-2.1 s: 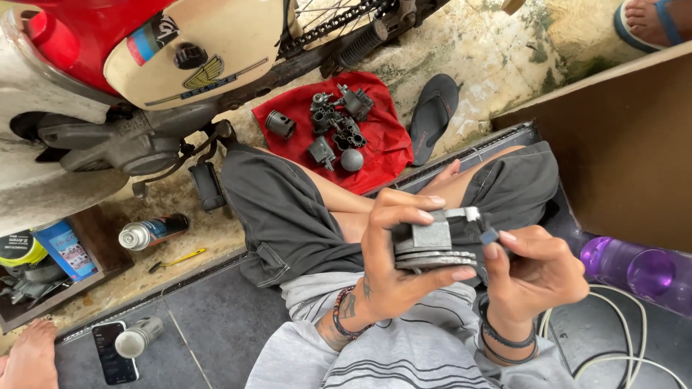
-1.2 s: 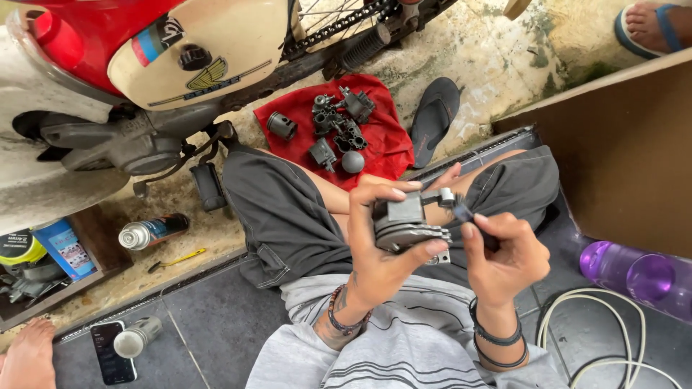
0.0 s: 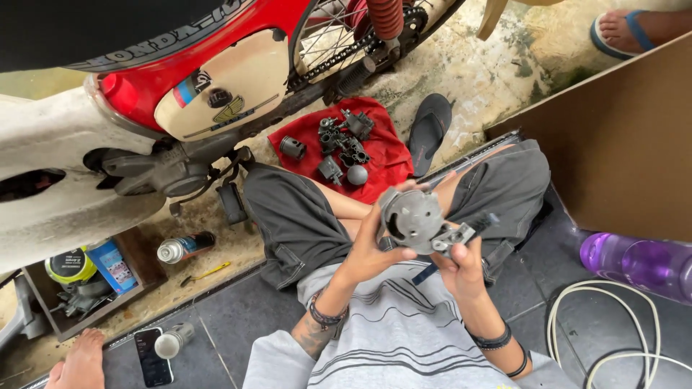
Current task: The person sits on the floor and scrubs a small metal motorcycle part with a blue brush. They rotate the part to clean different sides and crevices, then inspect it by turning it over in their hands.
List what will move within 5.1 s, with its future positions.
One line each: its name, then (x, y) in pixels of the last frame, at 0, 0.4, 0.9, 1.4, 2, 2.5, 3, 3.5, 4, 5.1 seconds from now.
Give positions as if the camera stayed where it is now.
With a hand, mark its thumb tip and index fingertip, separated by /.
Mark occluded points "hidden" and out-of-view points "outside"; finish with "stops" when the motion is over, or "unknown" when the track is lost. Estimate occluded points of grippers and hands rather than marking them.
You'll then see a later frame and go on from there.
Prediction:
round gray metal motorcycle part: (416, 221) (391, 218) (400, 214) (394, 197) (386, 195) (391, 197) (386, 197) (382, 200) (387, 196) (387, 196)
blue scrub brush: (463, 242) (456, 238) (460, 211) (428, 222) (417, 227) (413, 239) (418, 224) (425, 208) (433, 202) (431, 207)
left hand: (425, 257)/(411, 184) (383, 237)/(400, 206) (384, 205)/(392, 165) (382, 203)/(390, 169) (370, 197)/(386, 167) (374, 195)/(390, 167) (366, 192)/(379, 166) (362, 195)/(372, 166) (367, 189)/(373, 159) (365, 192)/(383, 166)
right hand: (455, 243)/(446, 225) (449, 255)/(426, 235) (466, 227)/(440, 234) (436, 225)/(437, 257) (424, 229)/(435, 260) (421, 234)/(434, 270) (427, 225)/(438, 256) (440, 214)/(444, 245) (445, 205)/(450, 239) (439, 207)/(437, 205)

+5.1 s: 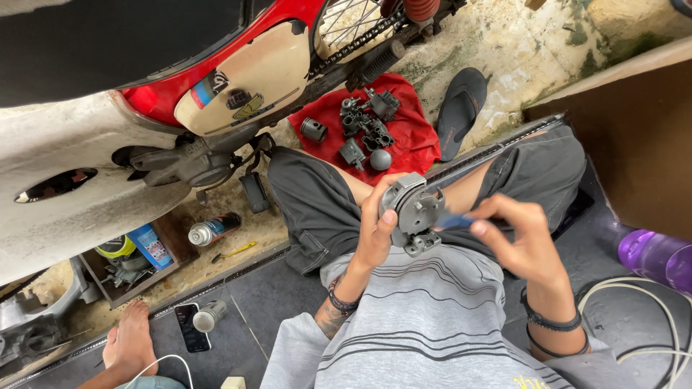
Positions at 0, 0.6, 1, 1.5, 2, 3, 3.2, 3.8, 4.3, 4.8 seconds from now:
round gray metal motorcycle part: (414, 210) (421, 213) (422, 213) (412, 219) (404, 219) (407, 219) stops
blue scrub brush: (462, 221) (479, 218) (494, 199) (477, 215) (459, 230) (466, 223) (474, 213) (462, 223) (460, 223) (467, 220)
left hand: (391, 209)/(410, 175) (418, 219)/(421, 180) (420, 218)/(420, 185) (403, 225)/(411, 191) (392, 225)/(404, 189) (399, 228)/(407, 190) (401, 230)/(408, 191) (393, 237)/(404, 191) stops
right hand: (470, 222)/(468, 218) (463, 222)/(468, 219) (478, 201)/(490, 207) (460, 218)/(468, 220) (440, 239)/(447, 236) (448, 231)/(453, 230) (459, 219)/(464, 222) (458, 220)/(461, 229) (459, 221)/(462, 221) (471, 219)/(478, 224)

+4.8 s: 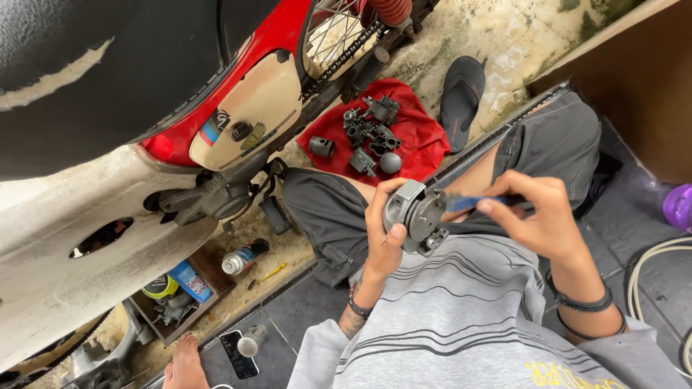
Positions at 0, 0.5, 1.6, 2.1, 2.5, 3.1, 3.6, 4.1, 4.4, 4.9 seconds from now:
blue scrub brush: (476, 202) (473, 198) (466, 221) (480, 214) (510, 190) (493, 205) (488, 194) (492, 193) (485, 197) (482, 208)
left hand: (399, 227)/(409, 185) (397, 226)/(409, 187) (408, 227)/(413, 183) (422, 234)/(408, 186) (432, 230)/(412, 189) (418, 222)/(404, 183) (394, 217)/(409, 186) (400, 215)/(416, 190) (403, 219)/(417, 194) (399, 221)/(417, 196)
right hand: (479, 200)/(488, 204) (478, 196)/(486, 203) (464, 221)/(467, 217) (470, 219)/(477, 216) (477, 196)/(505, 196) (458, 215)/(481, 210) (460, 202)/(476, 198) (458, 209)/(478, 195) (447, 229)/(466, 215) (450, 228)/(467, 218)

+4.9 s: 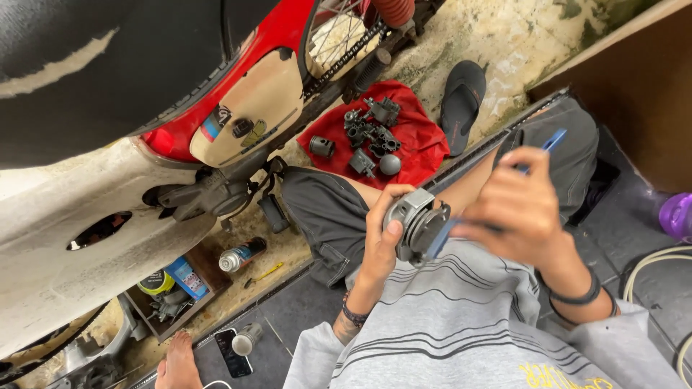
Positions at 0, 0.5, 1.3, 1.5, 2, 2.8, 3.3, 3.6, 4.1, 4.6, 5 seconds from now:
round gray metal motorcycle part: (416, 223) (404, 219) (408, 225) (407, 228) (409, 230) (418, 246) (417, 248) (420, 241) (433, 227) (444, 224) (450, 224)
blue scrub brush: (479, 211) (475, 205) (479, 204) (471, 218) (479, 212) (474, 242) (478, 244) (471, 252) (489, 228) (505, 219) (499, 229)
left hand: (397, 221)/(416, 197) (368, 215)/(404, 187) (375, 193)/(415, 182) (368, 198)/(422, 195) (382, 227)/(417, 210) (393, 256)/(426, 215) (402, 265)/(426, 223) (409, 259)/(422, 211) (459, 267)/(434, 195) (471, 268)/(440, 194) (468, 272)/(443, 191)
right hand: (447, 230)/(464, 220) (441, 217)/(461, 217) (457, 214)/(468, 210) (446, 231)/(461, 227) (465, 219)/(468, 215) (456, 253)/(464, 246) (460, 262)/(467, 248) (460, 272)/(456, 253) (451, 273)/(474, 236) (470, 257)/(494, 221) (464, 275)/(486, 238)

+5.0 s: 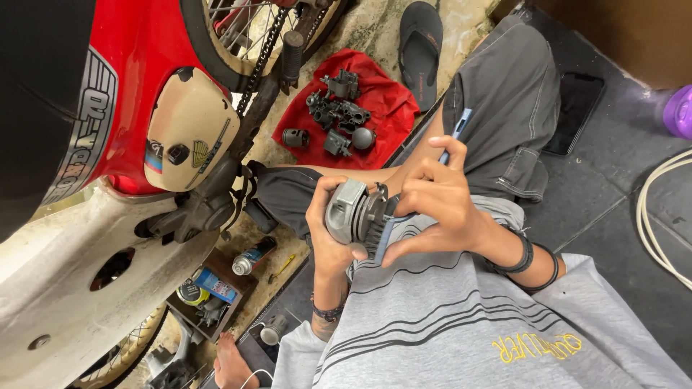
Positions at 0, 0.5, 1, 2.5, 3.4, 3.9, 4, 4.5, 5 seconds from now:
round gray metal motorcycle part: (356, 214) (340, 213) (346, 199) (343, 208) (330, 222) (341, 220) (348, 211) (356, 221) (383, 252)
blue scrub brush: (411, 205) (400, 191) (398, 168) (408, 185) (414, 191) (431, 184) (415, 204) (420, 245) (423, 320)
left hand: (369, 262)/(353, 178) (356, 261)/(349, 177) (331, 210)/(342, 168) (359, 230)/(340, 181) (351, 256)/(337, 219) (352, 258)/(340, 192) (340, 241)/(342, 179) (306, 209)/(345, 167) (327, 243)/(372, 205)
right hand: (379, 261)/(403, 217) (366, 246)/(394, 196) (374, 219)/(403, 171) (393, 215)/(418, 185) (393, 213)/(422, 193) (409, 232)/(403, 150) (390, 254)/(381, 154) (414, 296)/(402, 237) (421, 370)/(369, 240)

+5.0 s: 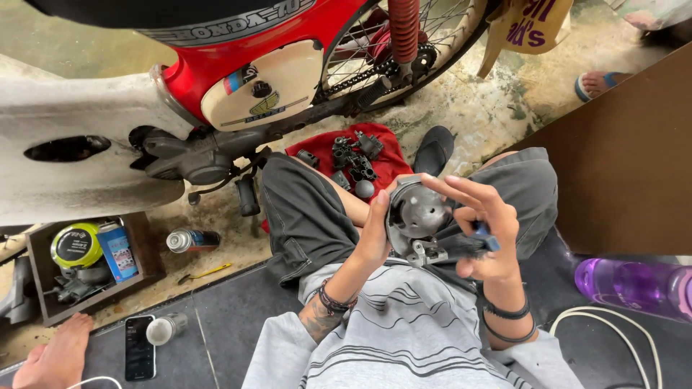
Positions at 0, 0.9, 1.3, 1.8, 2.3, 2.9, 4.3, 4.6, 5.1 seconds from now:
round gray metal motorcycle part: (419, 218) (402, 194) (405, 163) (421, 151) (413, 133) (427, 140) (423, 153) (418, 159) (411, 176)
blue scrub brush: (480, 238) (511, 227) (508, 212) (471, 163) (508, 169) (516, 179) (570, 215) (557, 213) (533, 209)
left hand: (384, 188)/(427, 181) (367, 164)/(424, 144) (364, 135)/(422, 118) (385, 117)/(438, 111) (380, 98)/(432, 101) (395, 105)/(445, 113) (395, 118)/(444, 129) (391, 124)/(438, 138) (386, 136)/(428, 142)
right hand: (466, 277)/(455, 172) (552, 251)/(495, 168) (571, 219)/(495, 137) (538, 154)/(466, 86) (563, 156)/(495, 104) (577, 167)/(508, 113) (594, 220)/(556, 211) (523, 255)/(518, 247) (547, 215)/(536, 207)

